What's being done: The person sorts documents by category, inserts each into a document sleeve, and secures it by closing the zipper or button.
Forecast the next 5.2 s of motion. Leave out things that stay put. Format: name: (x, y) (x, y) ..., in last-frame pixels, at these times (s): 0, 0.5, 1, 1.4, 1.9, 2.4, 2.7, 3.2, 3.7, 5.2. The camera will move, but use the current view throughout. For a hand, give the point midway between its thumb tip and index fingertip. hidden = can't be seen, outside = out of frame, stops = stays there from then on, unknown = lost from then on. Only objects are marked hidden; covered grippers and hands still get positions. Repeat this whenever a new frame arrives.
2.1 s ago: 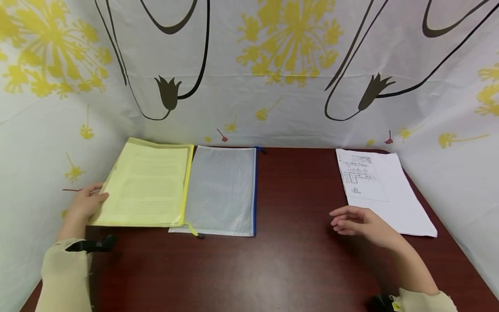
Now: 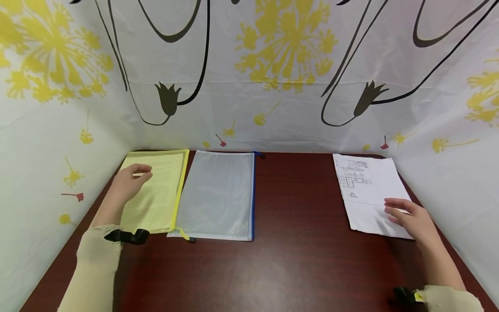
white paper with a diagram: (375, 194) (375, 194) (375, 194) (375, 194) (375, 194) (374, 194) (373, 195) (367, 195) (364, 195) (360, 196)
left hand: (155, 170) (174, 173) (189, 179) (199, 183) (212, 186) (227, 191) (236, 195) (247, 200) (253, 204) (246, 200)
right hand: (387, 205) (396, 205) (403, 205) (404, 207) (408, 208) (413, 209) (414, 211) (417, 212) (412, 212) (404, 213)

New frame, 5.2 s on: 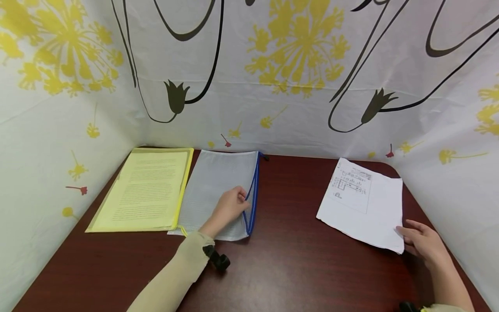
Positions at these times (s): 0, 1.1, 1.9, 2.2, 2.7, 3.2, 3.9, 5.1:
clear document sleeve with blue zipper: (219, 192) (219, 191) (220, 191) (221, 192) (224, 193) (227, 195) (229, 197) (230, 199)
white paper with a diagram: (365, 203) hidden (331, 191) (323, 194) (316, 198) (312, 198) (309, 195) (303, 196)
left hand: (250, 202) (248, 198) (250, 199) (251, 199) (255, 201) (259, 203) (262, 205) (266, 209)

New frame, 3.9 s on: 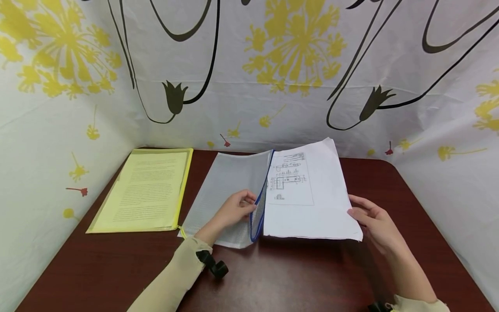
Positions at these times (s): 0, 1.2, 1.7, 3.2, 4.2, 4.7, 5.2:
clear document sleeve with blue zipper: (228, 196) (229, 198) (226, 196) (233, 196) (234, 197) (240, 197) (243, 199)
white paper with a diagram: (308, 193) (302, 194) (296, 193) (284, 197) (273, 196) (260, 196) (249, 198)
left hand: (261, 204) (265, 207) (263, 200) (266, 202) (270, 203) (275, 203) (278, 204)
right hand: (351, 204) (342, 202) (334, 201) (318, 203) (310, 195) (300, 194) (288, 195)

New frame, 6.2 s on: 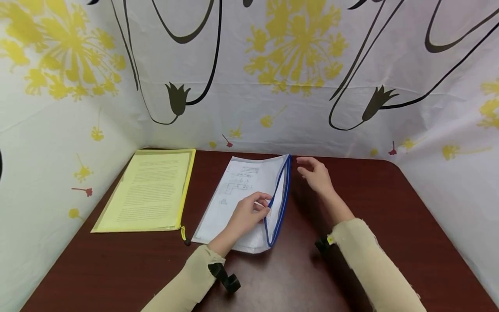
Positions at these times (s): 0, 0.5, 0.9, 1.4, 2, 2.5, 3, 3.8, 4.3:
left hand: (275, 204) (273, 204) (271, 208) (274, 213) (276, 196) (278, 164) (280, 168) stops
right hand: (302, 163) (292, 155) (296, 161) (293, 164) (289, 165) (288, 166) (290, 169) (295, 174) (297, 178)

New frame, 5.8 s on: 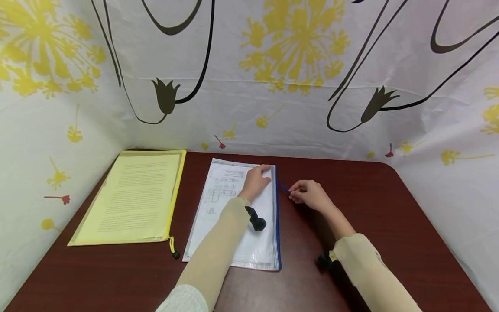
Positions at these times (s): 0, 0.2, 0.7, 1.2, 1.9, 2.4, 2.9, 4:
right hand: (296, 192) (296, 194) (296, 200) (296, 206) (297, 214) (298, 219) (298, 222) (301, 237)

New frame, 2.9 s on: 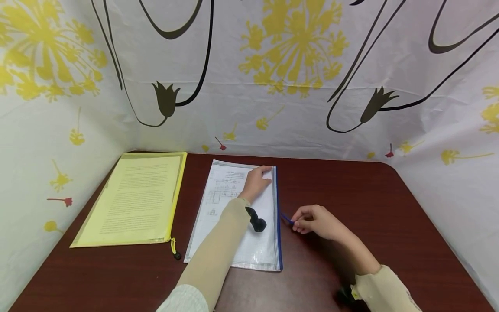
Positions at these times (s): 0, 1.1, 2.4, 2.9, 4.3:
right hand: (298, 223) (301, 238) (303, 255) (306, 258) (310, 277)

